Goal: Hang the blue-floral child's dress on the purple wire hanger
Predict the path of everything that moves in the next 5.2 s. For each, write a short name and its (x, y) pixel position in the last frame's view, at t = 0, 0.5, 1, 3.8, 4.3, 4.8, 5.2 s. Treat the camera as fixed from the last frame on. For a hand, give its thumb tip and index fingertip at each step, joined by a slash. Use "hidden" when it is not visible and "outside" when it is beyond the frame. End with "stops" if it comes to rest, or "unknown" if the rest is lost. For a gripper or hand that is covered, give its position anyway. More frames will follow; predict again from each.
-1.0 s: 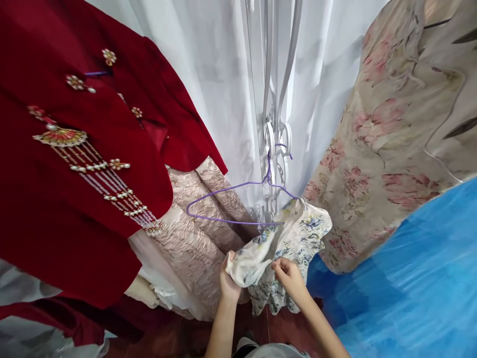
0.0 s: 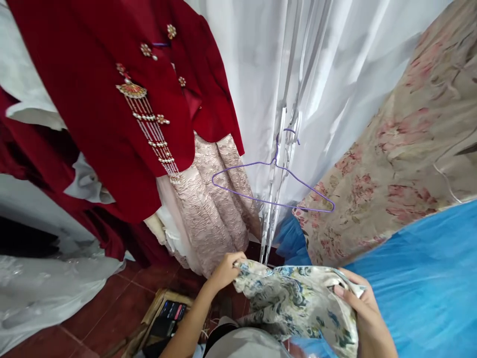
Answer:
blue-floral child's dress: (297, 302) (233, 251) (249, 233) (229, 231) (244, 219) (265, 227) (272, 225)
purple wire hanger: (273, 183) (273, 183) (273, 183) hidden hidden (282, 185) (284, 179)
left hand: (238, 268)/(243, 267) (197, 198)/(199, 200) (221, 185)/(220, 189) unknown
right hand: (334, 285)/(332, 281) (281, 269)/(281, 272) (298, 232)/(301, 234) (192, 297)/(198, 238) (230, 282)/(226, 264) (268, 247)/(268, 244) (268, 250)/(272, 260)

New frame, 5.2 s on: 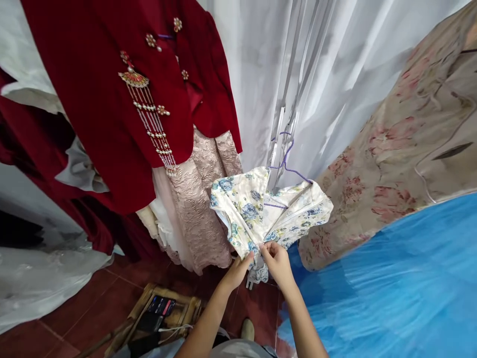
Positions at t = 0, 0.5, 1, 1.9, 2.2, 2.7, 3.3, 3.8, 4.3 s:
blue-floral child's dress: (265, 221) (263, 219) (258, 216) (265, 219) (264, 213) (268, 230) (255, 275) (287, 311) (267, 275)
left hand: (252, 250)/(257, 242) (252, 251)/(254, 247) (258, 246)/(256, 250) (276, 178)/(277, 182) (232, 153)/(233, 156) (205, 197)/(205, 199) (277, 248)/(277, 253) (251, 303)/(257, 298) (231, 216)/(229, 217)
right hand: (259, 244)/(263, 254) (257, 247)/(257, 261) (270, 191)/(267, 198) (272, 192)/(272, 203) (260, 224)/(262, 234) (260, 238)/(263, 250) (268, 266)/(265, 262) (335, 307)/(330, 290) (311, 315)/(312, 306)

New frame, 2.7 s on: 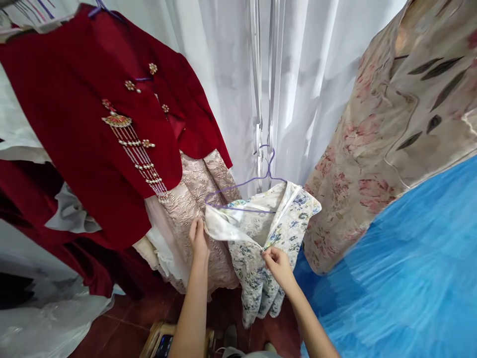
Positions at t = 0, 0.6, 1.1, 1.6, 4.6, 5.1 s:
blue-floral child's dress: (267, 241) (261, 291) (299, 325) (272, 290) (258, 253) (251, 240)
left hand: (199, 219)/(201, 220) (278, 258)/(280, 264) (263, 323)/(269, 317) (227, 234)/(226, 235) unknown
right hand: (260, 251)/(266, 263) (272, 279)/(269, 275) (343, 312)/(336, 293) (322, 325)/(323, 314) (275, 319)/(262, 311) (264, 251)/(267, 254)

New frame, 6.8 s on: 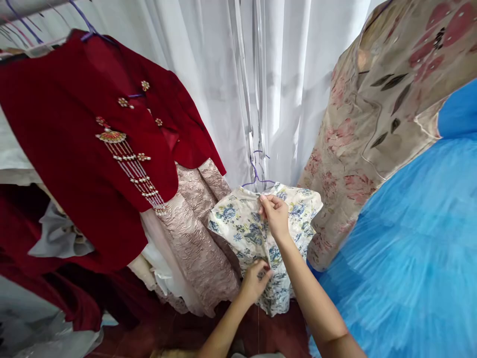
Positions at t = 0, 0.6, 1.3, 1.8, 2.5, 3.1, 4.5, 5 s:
blue-floral child's dress: (265, 234) (254, 228) (250, 243) (271, 314) (285, 328) (256, 256) (251, 233) (246, 233)
purple wire hanger: (258, 183) (258, 183) (258, 183) (258, 183) (258, 183) (258, 183) (244, 188) (244, 188)
left hand: (268, 267)/(269, 271) (255, 194)/(258, 197) (206, 228)/(209, 229) (286, 274)/(287, 273) (273, 296)/(267, 311) (224, 260)/(219, 262) (196, 193)/(201, 195) (205, 191)/(210, 196)
right hand: (261, 197)/(261, 207) (258, 206)/(261, 213) (258, 255)/(263, 265) unknown

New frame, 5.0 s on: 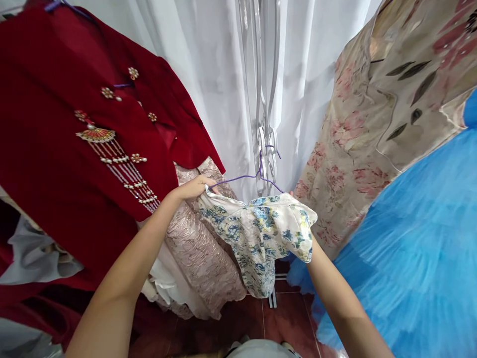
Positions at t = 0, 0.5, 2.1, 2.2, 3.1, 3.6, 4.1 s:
blue-floral child's dress: (259, 234) (276, 236) (283, 281) (283, 263) (261, 238) (272, 233) (277, 230)
purple wire hanger: (255, 186) (264, 187) hidden hidden (275, 190) (263, 195) (263, 195)
left hand: (211, 191)/(218, 196) (231, 188)/(233, 187) unknown

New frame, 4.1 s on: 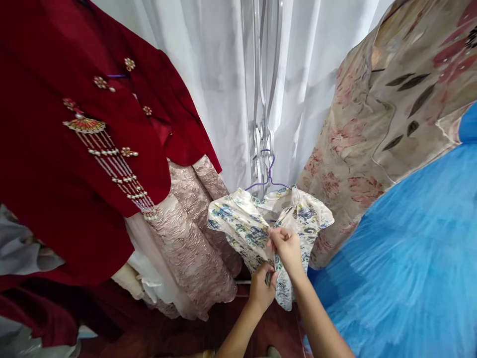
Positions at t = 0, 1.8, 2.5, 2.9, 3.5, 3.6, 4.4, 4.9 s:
blue-floral child's dress: (268, 234) (263, 251) (311, 304) (297, 263) (261, 226) (261, 225) (254, 234) (262, 235)
purple wire hanger: (268, 191) (268, 191) (268, 191) (268, 191) (255, 186) (256, 186) (254, 188) (259, 187)
left hand: (276, 273)/(275, 276) (219, 222)/(222, 227) (285, 288)/(284, 283) (261, 265)/(257, 271) (205, 198)/(209, 183) (202, 196)/(210, 181) (198, 190)/(208, 194) (218, 190)/(228, 192)
right hand: (268, 227)/(270, 241) (257, 250)/(258, 242) (340, 247)/(333, 248) (303, 194)/(305, 199) (293, 200)/(291, 200) (293, 200)/(290, 200) (275, 188)/(273, 195) (278, 188)/(279, 196)

